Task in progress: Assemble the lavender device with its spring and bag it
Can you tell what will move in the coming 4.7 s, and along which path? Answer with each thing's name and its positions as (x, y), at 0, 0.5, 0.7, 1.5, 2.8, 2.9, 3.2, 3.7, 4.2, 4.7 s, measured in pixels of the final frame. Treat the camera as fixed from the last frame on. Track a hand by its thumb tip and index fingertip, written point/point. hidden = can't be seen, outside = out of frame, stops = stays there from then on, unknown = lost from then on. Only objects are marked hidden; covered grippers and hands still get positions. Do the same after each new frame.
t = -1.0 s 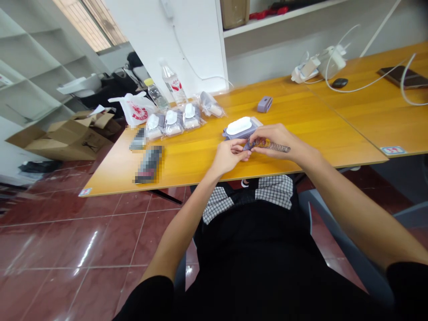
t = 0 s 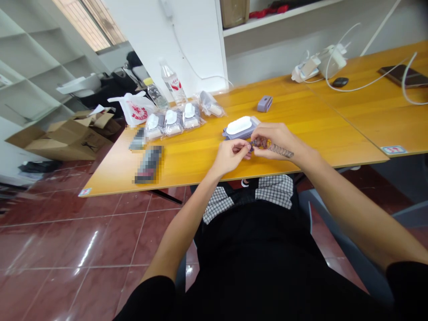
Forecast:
metal coil spring: (278, 149) (280, 148) (278, 149) (268, 155) (272, 143) (271, 143) (268, 143) (272, 139) (274, 139) (267, 152)
small flat lavender plate: (249, 148) (248, 145) (247, 144) (246, 145) (245, 142) stops
left hand: (253, 147)/(251, 150) (253, 147)/(249, 144) (253, 150)/(249, 141) (251, 151)/(249, 142) (248, 150)/(239, 150) (247, 149)/(238, 150) (245, 149)/(236, 152) (246, 148)/(236, 152) (247, 147)/(238, 148) (246, 149)/(241, 144)
right hand: (251, 150)/(252, 147) (250, 146)/(250, 144) (250, 145)/(251, 144) (250, 147)/(250, 151) (249, 145)/(247, 141) (248, 145)/(246, 141) (245, 145)/(243, 140) (247, 143)/(245, 138) (249, 143)/(246, 136) (250, 144)/(243, 141)

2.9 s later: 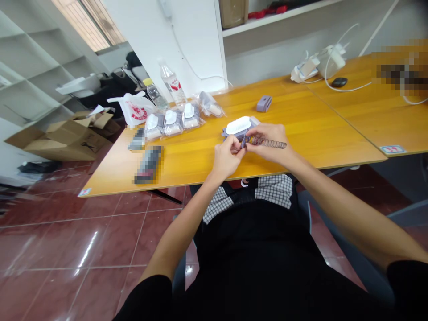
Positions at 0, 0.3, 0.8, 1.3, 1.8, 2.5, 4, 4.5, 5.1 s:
metal coil spring: (270, 143) (267, 142) (271, 138) (273, 138) (266, 152) (270, 151) (271, 152) (261, 160) (259, 154)
left hand: (246, 149)/(237, 150) (244, 149)/(235, 152) (245, 148)/(235, 152) (246, 147)/(237, 148) (245, 148)/(240, 144) (248, 151)/(238, 148) (243, 135)/(243, 145) (241, 135)/(241, 145) (238, 134)/(241, 139)
right hand: (247, 144)/(245, 141) (244, 145)/(242, 140) (246, 142)/(244, 138) (248, 143)/(245, 136) (249, 143)/(242, 141) (246, 148)/(244, 146) (245, 151)/(242, 149) (244, 150)/(233, 151) (242, 145)/(233, 142)

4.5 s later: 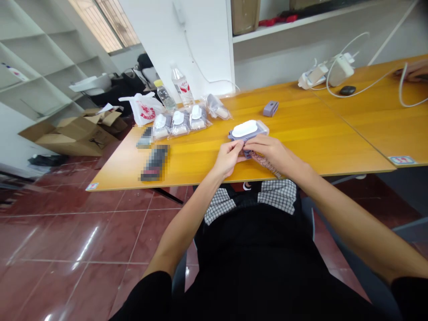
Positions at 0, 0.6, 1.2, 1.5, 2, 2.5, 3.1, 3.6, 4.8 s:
metal coil spring: (267, 164) (264, 158) (267, 153) (263, 154) (263, 152) (267, 149) (265, 148) (272, 146) (270, 155)
small flat lavender plate: (246, 152) (244, 147) (244, 147) (243, 147) (244, 146) (245, 145) (246, 142) (245, 142) (246, 148)
left hand: (247, 138)/(247, 148) (244, 137)/(247, 142) (244, 139)/(246, 146) (244, 139)/(245, 145) (245, 139)/(245, 145) (246, 140)/(248, 142) (245, 140)/(248, 141) (248, 141)/(249, 141) (250, 147)/(247, 146)
right hand: (249, 153)/(239, 153) (248, 148)/(239, 145) (247, 151)/(242, 146) (247, 151)/(241, 147) (246, 151)/(243, 146) (245, 147)/(246, 145) (244, 145)/(246, 143) (245, 146)/(247, 142) (246, 153)/(246, 151)

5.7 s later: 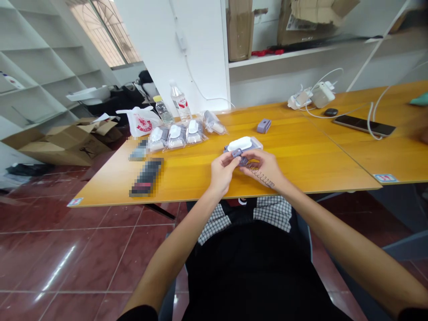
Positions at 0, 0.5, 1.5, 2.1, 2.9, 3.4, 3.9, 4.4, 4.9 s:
metal coil spring: (261, 176) (256, 170) (249, 174) (249, 173) (253, 175) (249, 181) (243, 178) (250, 178) (246, 187)
left hand: (243, 158)/(239, 152) (238, 156)/(235, 154) (234, 157)/(231, 154) (234, 158)/(231, 155) (239, 158)/(236, 155) (238, 158)/(237, 156) (239, 155)/(237, 152) (244, 154)/(242, 151) (239, 155)/(238, 155)
right hand: (239, 167)/(240, 159) (239, 164)/(236, 157) (235, 168)/(231, 161) (235, 168)/(231, 160) (238, 168)/(235, 163) (236, 171)/(234, 166) (242, 161)/(240, 157) (242, 156)/(244, 155) (237, 158)/(238, 159)

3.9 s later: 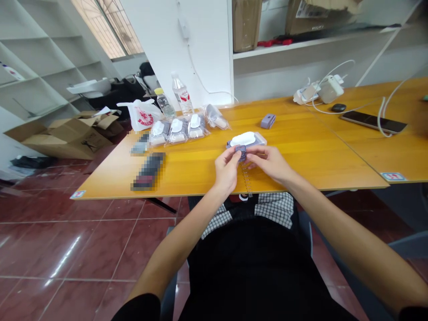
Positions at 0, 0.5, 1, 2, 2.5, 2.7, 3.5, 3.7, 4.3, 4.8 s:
metal coil spring: (246, 174) (253, 174) (249, 183) (249, 185) (247, 184) (242, 180) (241, 156) (239, 150) (244, 141) (245, 159)
small flat lavender plate: (241, 152) (246, 150) (242, 154) (242, 157) (242, 157) (238, 156) (248, 157) (248, 158) (250, 160) (246, 160)
left hand: (242, 150)/(240, 147) (248, 150)/(246, 146) (243, 150)/(241, 150) (241, 153)/(242, 152) (240, 155)/(241, 154) (239, 153)/(239, 153) (244, 152)/(243, 145) (246, 155)/(242, 148) (249, 160)/(248, 154) (250, 166)/(250, 156)
right hand: (246, 157)/(243, 152) (246, 151)/(247, 150) (240, 153)/(242, 154) (240, 156)/(240, 156) (238, 156)/(240, 157) (236, 155)/(237, 155) (244, 151)/(246, 153) (245, 153)/(248, 151) (249, 156)/(251, 153) (250, 163)/(249, 154)

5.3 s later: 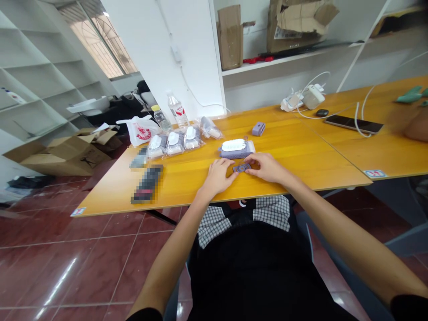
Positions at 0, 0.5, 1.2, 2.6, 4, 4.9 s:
lavender device housing: (258, 129) (258, 129) (258, 129) (258, 129) (261, 147) (259, 146)
left hand: (237, 173)/(237, 165) (225, 169)/(226, 161) (225, 170)/(225, 162) (226, 170)/(228, 162) (241, 173)/(241, 168) (245, 176)/(244, 171)
right hand: (245, 171)/(242, 165) (258, 162)/(254, 152) (257, 163)/(255, 153) (260, 158)/(253, 154) (260, 155)/(258, 144) (259, 155)/(259, 143)

